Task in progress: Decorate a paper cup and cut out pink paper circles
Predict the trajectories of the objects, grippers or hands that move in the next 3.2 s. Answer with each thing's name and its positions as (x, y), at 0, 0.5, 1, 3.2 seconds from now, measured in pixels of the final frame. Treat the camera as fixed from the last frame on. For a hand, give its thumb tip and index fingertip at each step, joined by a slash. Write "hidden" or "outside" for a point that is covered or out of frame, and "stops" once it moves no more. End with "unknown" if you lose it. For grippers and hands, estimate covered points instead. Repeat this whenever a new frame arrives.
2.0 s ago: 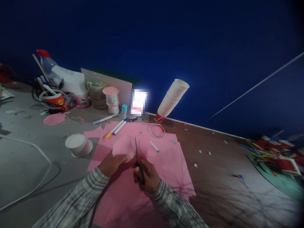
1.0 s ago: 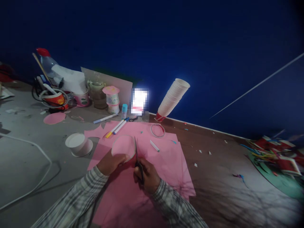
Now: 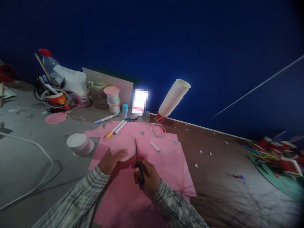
left hand: (128, 149)/(128, 151) (132, 151)/(133, 157) (133, 156)/(134, 160) unknown

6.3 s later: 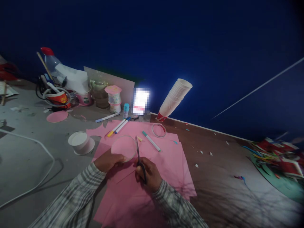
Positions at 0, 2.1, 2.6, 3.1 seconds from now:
pink paper circle: (124, 148) hidden (118, 147) (124, 145)

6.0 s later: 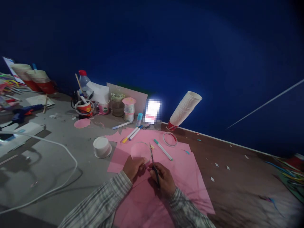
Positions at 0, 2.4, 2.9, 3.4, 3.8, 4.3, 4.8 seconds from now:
pink paper circle: (141, 153) (148, 163) (144, 158) stops
left hand: (147, 158)/(141, 167) (153, 171)/(153, 169) (149, 160)/(149, 159) (148, 159)/(145, 161) stops

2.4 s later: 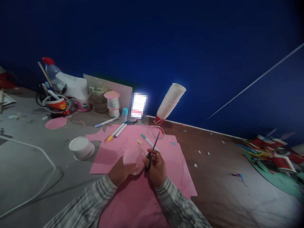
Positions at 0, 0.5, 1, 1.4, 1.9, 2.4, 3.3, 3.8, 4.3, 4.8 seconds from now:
pink paper circle: (134, 160) (129, 155) (127, 154) (128, 154) (128, 154) (127, 154) (126, 154) (126, 154) (128, 155) (129, 156)
left hand: (139, 167)/(139, 165) (135, 157)/(135, 155) (132, 157)/(130, 158) (132, 156)/(131, 157) (132, 156)/(131, 158) (132, 156)/(130, 157) (130, 155)/(126, 158) (129, 154)/(122, 159) (131, 158)/(128, 159) (133, 159)/(133, 158)

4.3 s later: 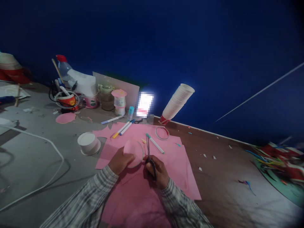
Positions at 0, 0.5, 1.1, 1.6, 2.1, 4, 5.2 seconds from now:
black-handled scissors: (149, 158) (150, 157) (155, 155) (155, 156) (148, 160) stops
pink paper circle: (133, 153) (134, 154) (141, 166) (144, 155) (134, 149) stops
left hand: (136, 156)/(133, 157) (138, 157)/(138, 157) (144, 169)/(146, 154) (148, 160)/(148, 150) (138, 151)/(134, 155) (135, 155)/(130, 158) (134, 155)/(129, 158)
right hand: (147, 162)/(144, 160) (147, 161)/(145, 159) (146, 161)/(150, 154) (146, 159)/(151, 155) (144, 165)/(143, 161) (144, 164)/(143, 162) (143, 166)/(142, 163)

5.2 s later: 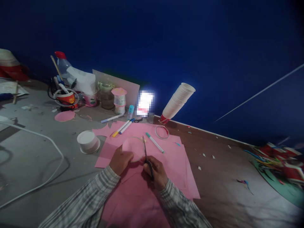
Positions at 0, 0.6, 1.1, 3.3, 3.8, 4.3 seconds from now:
left hand: (134, 154)/(128, 157) (134, 153)/(129, 157) (133, 153)/(129, 156) (129, 152)/(123, 153) (130, 153)/(125, 154) (131, 152)/(125, 154)

